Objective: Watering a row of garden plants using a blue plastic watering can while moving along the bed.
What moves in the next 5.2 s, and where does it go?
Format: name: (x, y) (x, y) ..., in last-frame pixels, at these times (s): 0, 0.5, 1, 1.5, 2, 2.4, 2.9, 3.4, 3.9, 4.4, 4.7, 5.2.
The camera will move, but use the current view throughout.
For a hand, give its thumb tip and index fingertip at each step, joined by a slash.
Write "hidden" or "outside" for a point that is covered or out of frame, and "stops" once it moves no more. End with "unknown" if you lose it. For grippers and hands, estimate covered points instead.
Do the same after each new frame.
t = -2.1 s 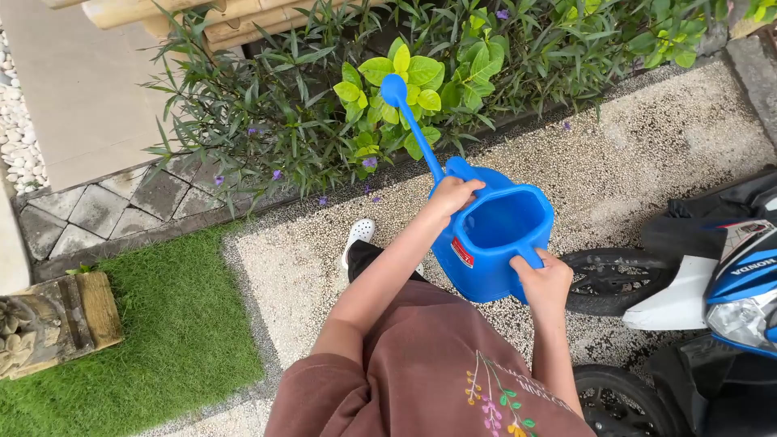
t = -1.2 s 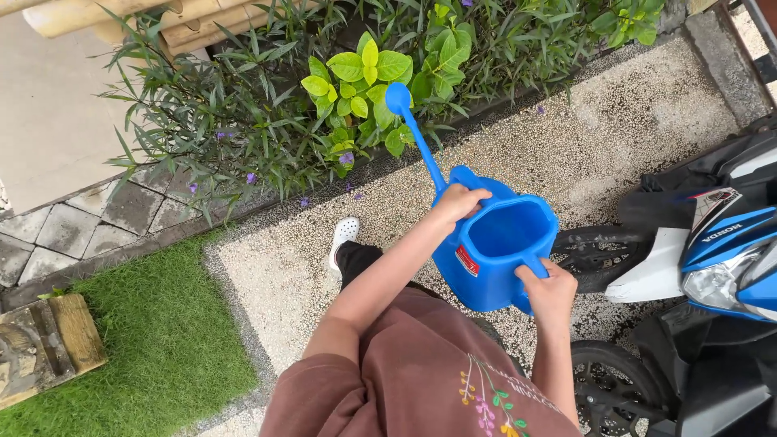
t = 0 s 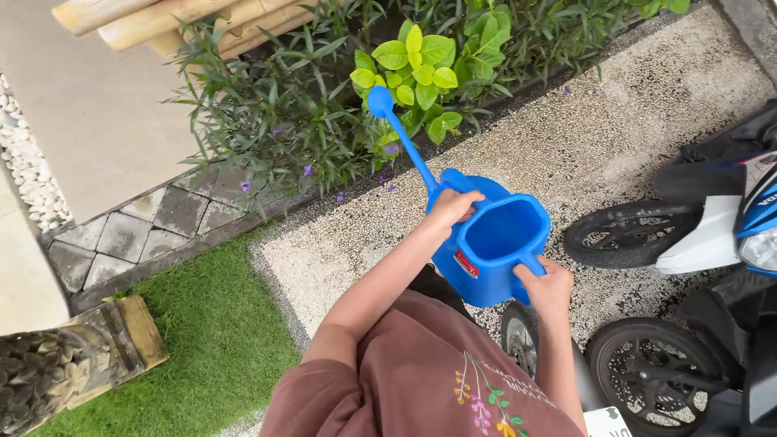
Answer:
blue plastic watering can: (487, 239) (437, 248) (392, 256) (404, 268) (447, 297) (436, 299) (373, 270) (360, 232) (398, 209) (431, 206) (427, 201) (427, 177)
left hand: (484, 197)/(476, 205) (421, 201)/(415, 211) (370, 210)/(365, 218) (391, 218)/(385, 223) (444, 242)/(429, 242) (429, 246)/(418, 246) (346, 215)/(337, 219) (331, 175)/(329, 183) (384, 150)/(374, 158) (434, 143)/(418, 151) (423, 144)/(411, 153) (411, 121)/(406, 135)
right hand: (522, 270)/(527, 278) (478, 279)/(486, 288) (434, 278)/(443, 288) (440, 294)/(446, 305) (478, 330)/(483, 345) (469, 327)/(479, 344) (403, 280)/(415, 293) (390, 243)/(398, 254) (429, 228)/(434, 243) (457, 231)/(461, 247) (453, 222)/(454, 236) (459, 195)/(465, 205)

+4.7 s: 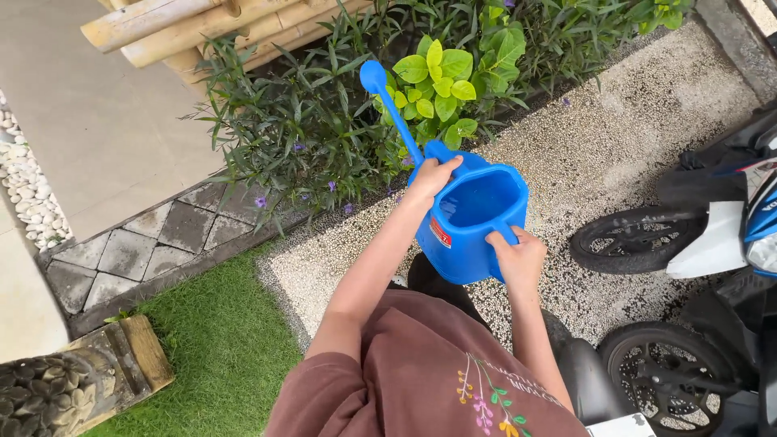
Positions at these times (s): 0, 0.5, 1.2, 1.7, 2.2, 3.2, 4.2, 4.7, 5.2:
blue plastic watering can: (467, 215) (465, 191) (557, 159) (604, 148) (606, 150) (533, 144) (526, 92) (458, 97) (420, 101)
left hand: (462, 159)/(445, 167) (449, 136)/(439, 150) (550, 105)/(523, 118) (609, 92)/(578, 105) (604, 99)/(578, 113) (508, 96)/(493, 112) (529, 36)/(515, 56) (445, 33)/(432, 61) (395, 46)/(386, 72)
right hand: (496, 236)/(500, 250) (500, 208)/(507, 218) (590, 177)/(597, 187) (630, 172)/(637, 181) (636, 170)/(643, 179) (566, 154)/(575, 161) (553, 115)/(566, 124) (489, 115)/(494, 119) (453, 110)/(460, 116)

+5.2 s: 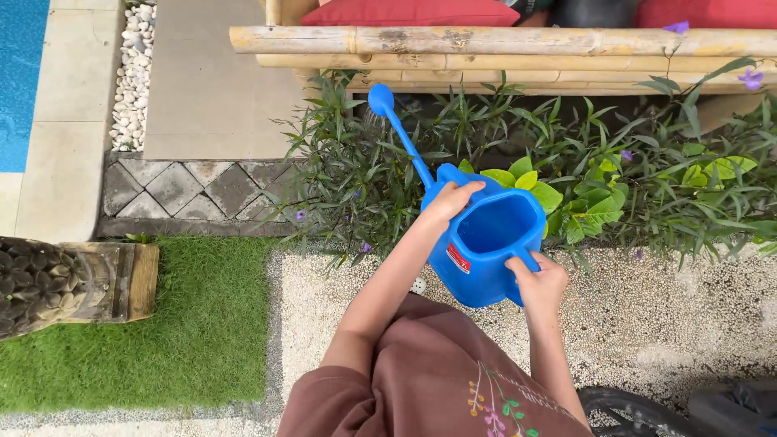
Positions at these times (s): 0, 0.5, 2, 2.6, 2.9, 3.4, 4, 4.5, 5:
blue plastic watering can: (484, 238) (500, 242) (521, 248) (460, 227) (445, 217) (420, 195) (469, 216) (527, 250) (541, 274)
left hand: (487, 184)/(467, 190) (514, 192)/(491, 192) (537, 202)/(509, 192) (454, 183)/(433, 180) (431, 172)/(412, 172) (403, 149)/(390, 149) (469, 167)/(451, 166) (550, 202)/(525, 198) (569, 225)/(550, 224)
right hand: (512, 262)/(516, 272) (525, 269)/(529, 282) (541, 274)/(542, 287) (489, 247)/(492, 258) (474, 233)/(482, 248) (452, 206)/(458, 221) (496, 233)/(502, 250) (547, 275)/(548, 290) (557, 301)/(555, 314)

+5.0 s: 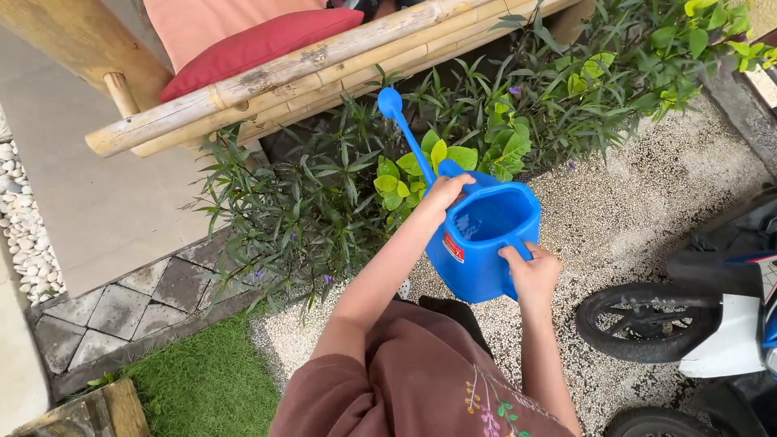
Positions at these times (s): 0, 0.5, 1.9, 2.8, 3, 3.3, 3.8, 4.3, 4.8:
blue plastic watering can: (481, 233) (451, 253) (456, 334) (525, 345) (507, 346) (470, 349) (422, 361) (444, 352) (509, 330)
left hand: (480, 181)/(468, 186) (433, 205)/(423, 209) (435, 285)/(420, 279) (529, 293)/(513, 287) (507, 294)/(497, 292) (455, 298)/(450, 298) (393, 312)/(394, 311) (414, 300)/(412, 297) (494, 273)/(486, 271)
right hand: (505, 250)/(509, 261) (479, 263)/(486, 271) (491, 347)/(501, 363) (551, 363)/(558, 385) (536, 362)/(543, 382) (499, 361)/(509, 377) (454, 373)/(465, 385) (478, 370)/(489, 382) (545, 353)/(553, 370)

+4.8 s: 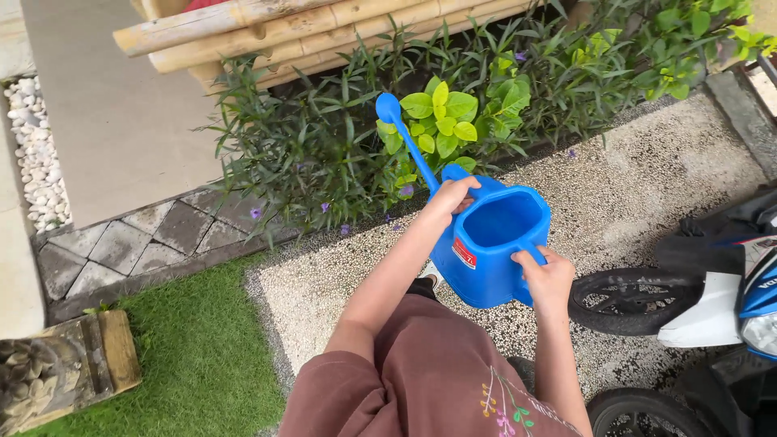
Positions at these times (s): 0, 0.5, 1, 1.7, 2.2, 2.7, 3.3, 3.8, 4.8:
blue plastic watering can: (488, 238) (558, 220) (604, 209) (583, 165) (568, 172) (560, 174) (585, 177) (645, 196) (607, 162)
left hand: (479, 185)/(472, 191) (565, 170)/(551, 177) (611, 161)/(592, 169) (577, 113)/(550, 128) (546, 124)/(528, 138) (541, 125)/(525, 138) (581, 125)/(561, 138) (666, 144)/(640, 155) (610, 103)/(585, 120)
right hand: (519, 255)/(525, 270) (588, 239)/(590, 253) (638, 226)/(638, 238) (623, 173)/(630, 185) (606, 175)/(614, 185) (595, 179)/(604, 190) (616, 191)/(620, 203) (672, 216)/(674, 231) (641, 180)/(642, 192)

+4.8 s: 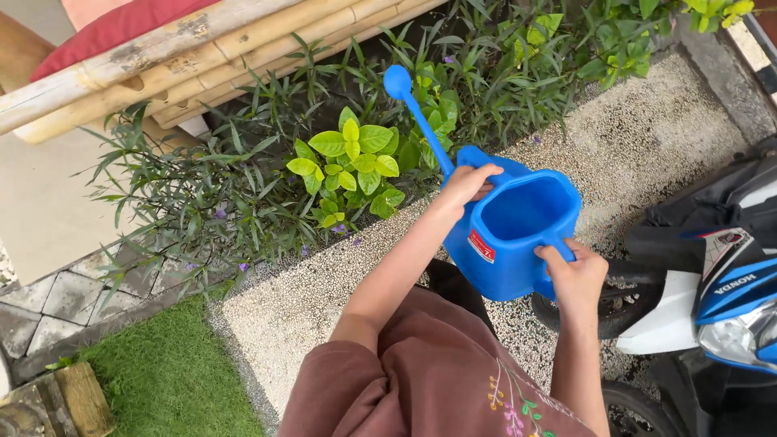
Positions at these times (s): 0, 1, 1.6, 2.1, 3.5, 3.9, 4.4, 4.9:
blue plastic watering can: (510, 228) (594, 166) (707, 170) (728, 167) (589, 99) (644, 83) (706, 84) (686, 79)
left hand: (503, 168)/(489, 176) (583, 103)/(563, 118) (723, 105)/(688, 119) (714, 114)/(700, 126) (572, 47)/(559, 64) (638, 23)/(626, 41) (720, 14)/(697, 40) (692, 12)/(669, 38)
right hand: (548, 247)/(549, 263) (634, 177)/(644, 195) (747, 188)/(749, 203) outside (625, 98)/(635, 108) (685, 83)/(696, 98) (746, 91)/(752, 110) (730, 78)/(743, 98)

